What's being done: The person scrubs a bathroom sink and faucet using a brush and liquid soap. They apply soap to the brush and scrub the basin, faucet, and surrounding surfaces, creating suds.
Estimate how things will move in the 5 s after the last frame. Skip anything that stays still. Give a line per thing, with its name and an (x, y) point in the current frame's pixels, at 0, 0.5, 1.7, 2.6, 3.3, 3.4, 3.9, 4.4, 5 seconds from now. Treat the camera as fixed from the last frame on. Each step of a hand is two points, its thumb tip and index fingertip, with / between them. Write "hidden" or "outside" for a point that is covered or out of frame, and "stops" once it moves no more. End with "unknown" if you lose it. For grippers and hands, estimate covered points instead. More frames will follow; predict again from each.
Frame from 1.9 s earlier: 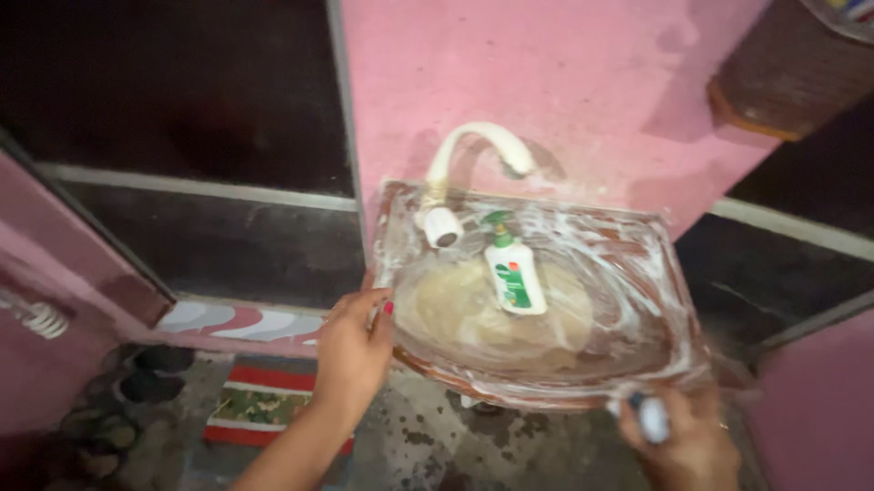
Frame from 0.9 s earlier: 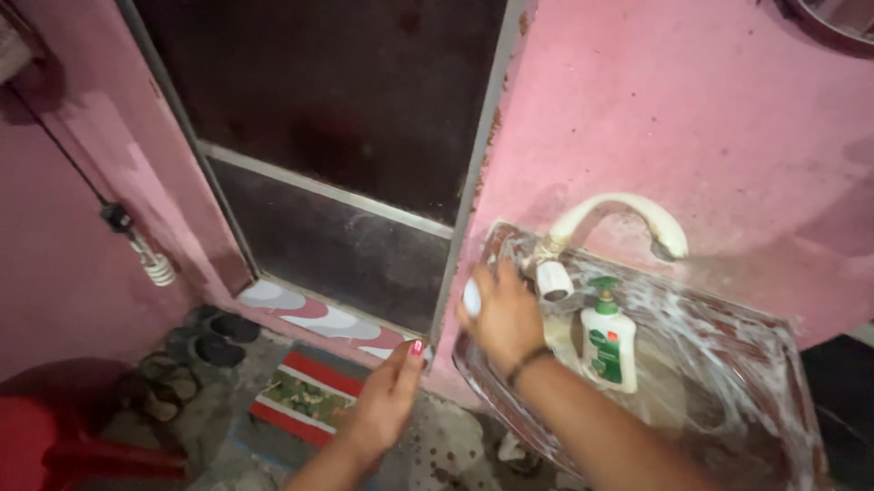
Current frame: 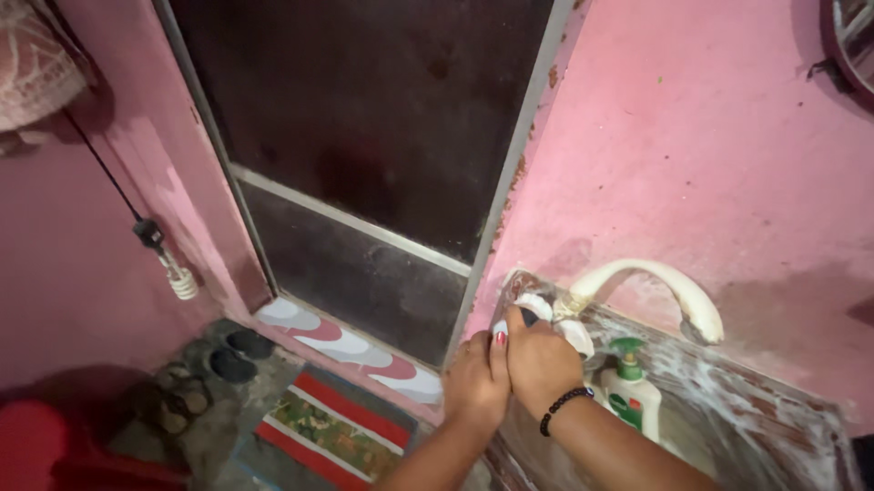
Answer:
white soap bottle with green pump: (631, 404) (631, 404) (657, 442) (684, 459) (673, 449) (678, 436) (684, 446) outside outside
blue and white scrub brush: (523, 316) (571, 400) outside outside (760, 479) outside outside outside outside
left hand: (500, 339)/(490, 338) (499, 354)/(488, 340) (663, 441)/(641, 410) (650, 395)/(688, 429) (663, 385)/(693, 425) (651, 380)/(679, 421) (666, 388)/(703, 423) outside/(750, 447) outside/(733, 472)
right hand: (506, 339)/(517, 322) (616, 410)/(593, 376) outside (705, 488)/(752, 463) (726, 470)/(783, 451) outside/(725, 468) outside (820, 470)/(854, 465) (810, 467)/(831, 452)

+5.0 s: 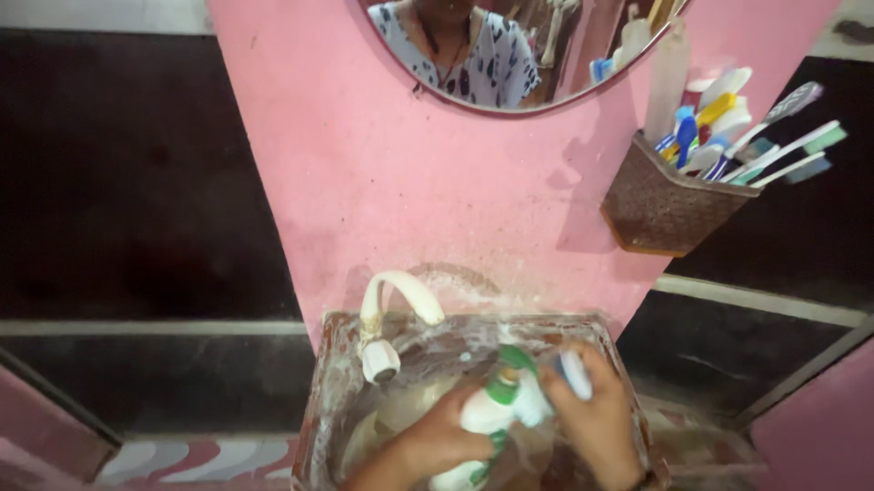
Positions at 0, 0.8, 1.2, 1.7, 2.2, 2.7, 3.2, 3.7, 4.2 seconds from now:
white soap bottle with green pump: (483, 420) (478, 413) (490, 403) (496, 424) (482, 414) (478, 412) (470, 407) (490, 418) (489, 418)
blue and white scrub brush: (553, 385) (528, 403) (528, 409) (542, 384) (516, 387) (521, 416) (513, 454) (535, 393) (527, 382)
left hand: (491, 442)/(511, 397) (503, 441)/(443, 338) (510, 418)/(447, 334) (488, 384)/(505, 369) (461, 355)/(502, 367) (462, 351)/(503, 376) (454, 358)/(488, 360) (465, 357)/(515, 376) (464, 357)/(497, 372)
right hand: (543, 368)/(553, 350) (516, 393)/(535, 374) (506, 395)/(539, 357) (541, 377)/(550, 360) (496, 385)/(529, 352) (500, 411)/(531, 378) (497, 445)/(526, 410) (518, 394)/(551, 365) (503, 394)/(534, 361)

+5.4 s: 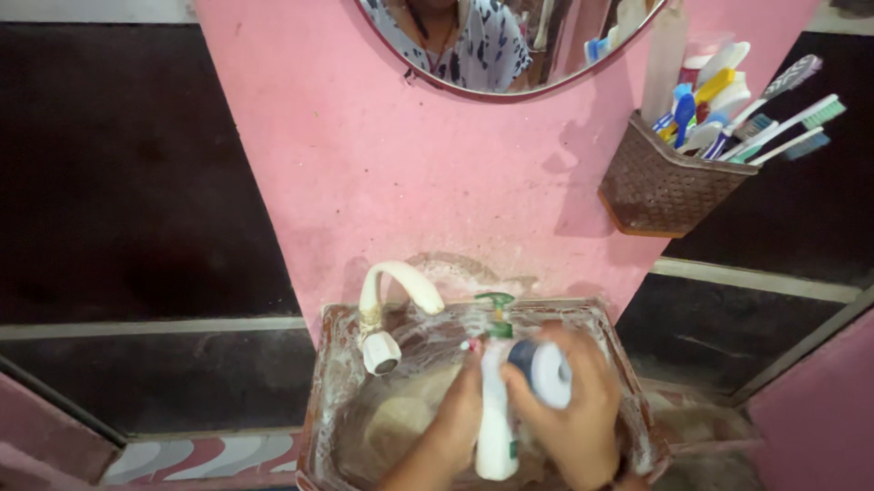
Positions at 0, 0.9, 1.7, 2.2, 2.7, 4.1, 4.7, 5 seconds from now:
white soap bottle with green pump: (494, 401) (492, 405) (527, 406) (493, 396) (503, 387) (513, 402) (505, 398) (488, 392)
blue and white scrub brush: (533, 368) (557, 403) (566, 360) (564, 431) (585, 438) (588, 391) (573, 424) (553, 435)
left hand: (471, 346)/(511, 368) (495, 399)/(509, 343) (502, 353)/(544, 367) (479, 352)/(531, 357) (477, 343)/(526, 339) (517, 385)/(515, 348) (501, 376)/(503, 335) (488, 372)/(489, 333)
right hand: (507, 378)/(540, 346) (550, 382)/(570, 356) (548, 366)/(580, 339) (546, 418)/(582, 383) (573, 425)/(607, 396) (572, 403)/(601, 371) (551, 427)/(583, 392) (537, 435)/(571, 393)

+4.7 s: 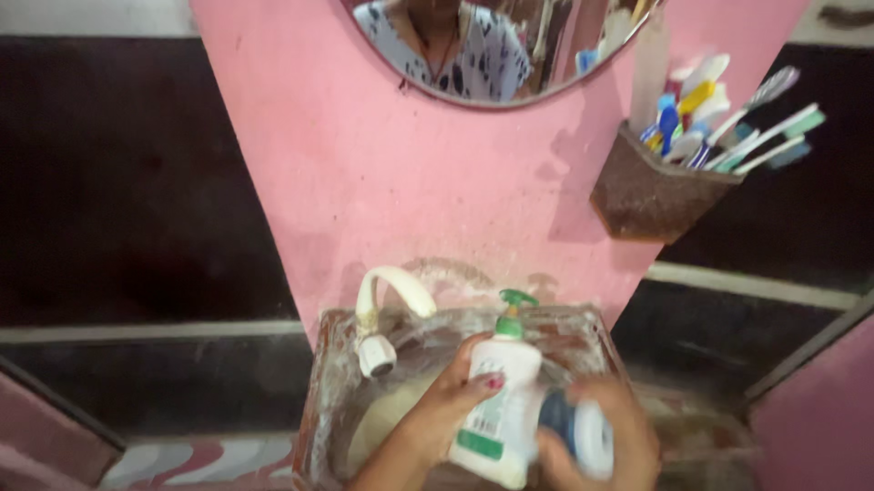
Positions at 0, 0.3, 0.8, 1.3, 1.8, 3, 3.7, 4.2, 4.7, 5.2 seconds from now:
white soap bottle with green pump: (498, 404) (481, 398) (474, 400) (465, 383) (472, 383) (479, 393) (479, 391) (469, 387) (490, 406) (469, 377)
blue and white scrub brush: (563, 428) (544, 439) (533, 451) (519, 452) (537, 446) (522, 383) (508, 382) (477, 450) (521, 362) (531, 380)
left hand: (493, 381)/(496, 341) (481, 378)/(483, 339) (469, 375)/(474, 337) (462, 367)/(461, 332) (470, 365)/(470, 330) (467, 352)/(504, 365) (468, 346)/(508, 357) (451, 350)/(497, 370) (463, 359)/(504, 368) (438, 346)/(474, 345)
right hand: (542, 432)/(572, 397) (528, 439)/(561, 397) (519, 442)/(549, 402) (493, 450)/(525, 410) (525, 437)/(554, 400) (507, 383)/(539, 353) (486, 388)/(517, 356) (455, 450)/(486, 413) (504, 366)/(529, 336) (517, 385)/(536, 347)

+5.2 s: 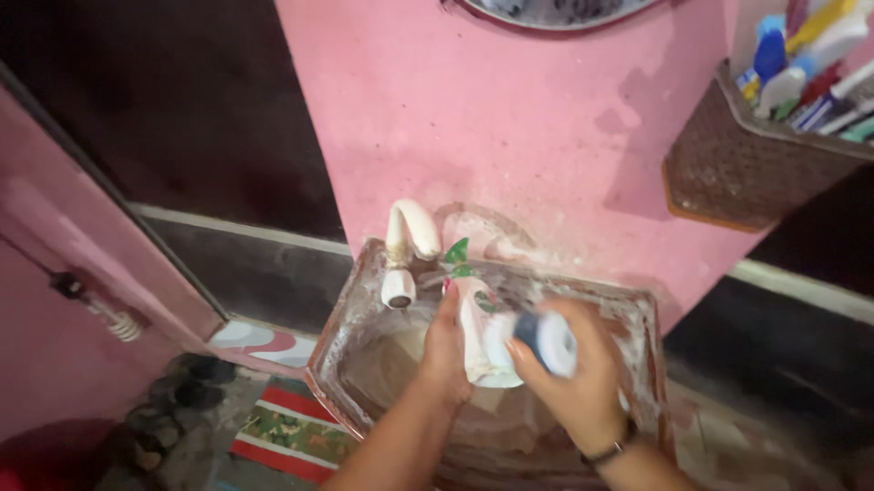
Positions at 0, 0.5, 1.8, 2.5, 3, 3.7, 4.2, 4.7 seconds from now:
white soap bottle with green pump: (482, 325) (495, 315) (479, 330) (488, 319) (492, 329) (490, 321) (534, 369) (509, 337)
blue and white scrub brush: (533, 340) (575, 361) (534, 355) (538, 390) (579, 368) (547, 375) (599, 310) (581, 355)
left hand: (456, 286)/(496, 293) (462, 280)/(505, 282) (448, 292)/(498, 297) (453, 281)/(498, 291) (457, 292)/(500, 297) (463, 293)/(500, 295) (547, 366)/(535, 314) (522, 372)/(487, 269)
right hand: (517, 340)/(547, 305) (551, 358)/(584, 327) (512, 348)/(536, 311) (518, 397)/(547, 364) (555, 361)/(581, 327) (531, 381)/(557, 345) (590, 296)/(612, 282) (573, 337)/(584, 318)

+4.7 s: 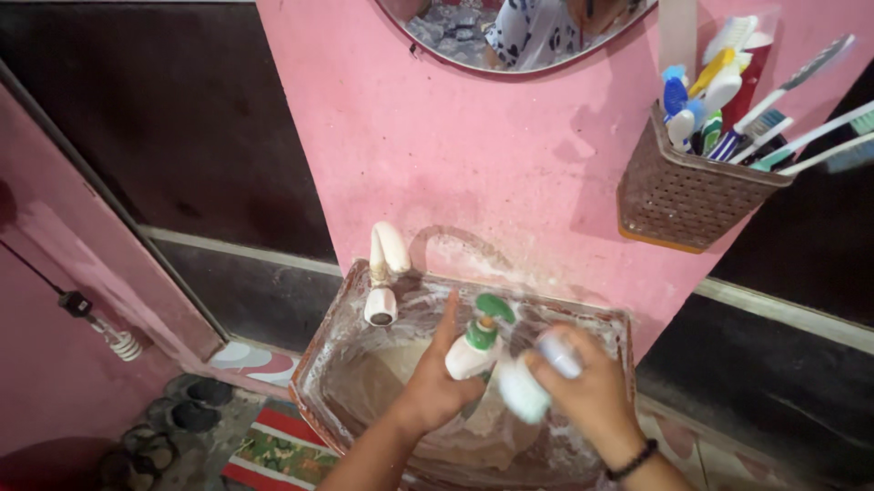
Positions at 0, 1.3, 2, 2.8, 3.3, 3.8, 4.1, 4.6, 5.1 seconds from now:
white soap bottle with green pump: (472, 355) (484, 332) (491, 355) (479, 377) (463, 370) (468, 378) (444, 351) (447, 334) (467, 329)
blue and white scrub brush: (539, 374) (551, 358) (554, 317) (540, 352) (473, 337) (508, 323) (427, 374) (464, 402) (497, 411)
left hand: (483, 388)/(455, 292) (494, 362)/(444, 273) (498, 389)/(465, 290) (488, 389)/(477, 344) (487, 382)/(478, 347) (455, 331)/(486, 343) (437, 308)/(468, 329) (439, 287)/(472, 309) (445, 296)/(482, 299)
right hand: (532, 356)/(543, 338) (547, 352)/(571, 326) (550, 295)/(553, 292) (541, 332)/(548, 323) (454, 344)/(490, 304) (491, 328)/(532, 305) (407, 374)/(439, 341) (454, 396)/(494, 373) (487, 416)/(514, 381)

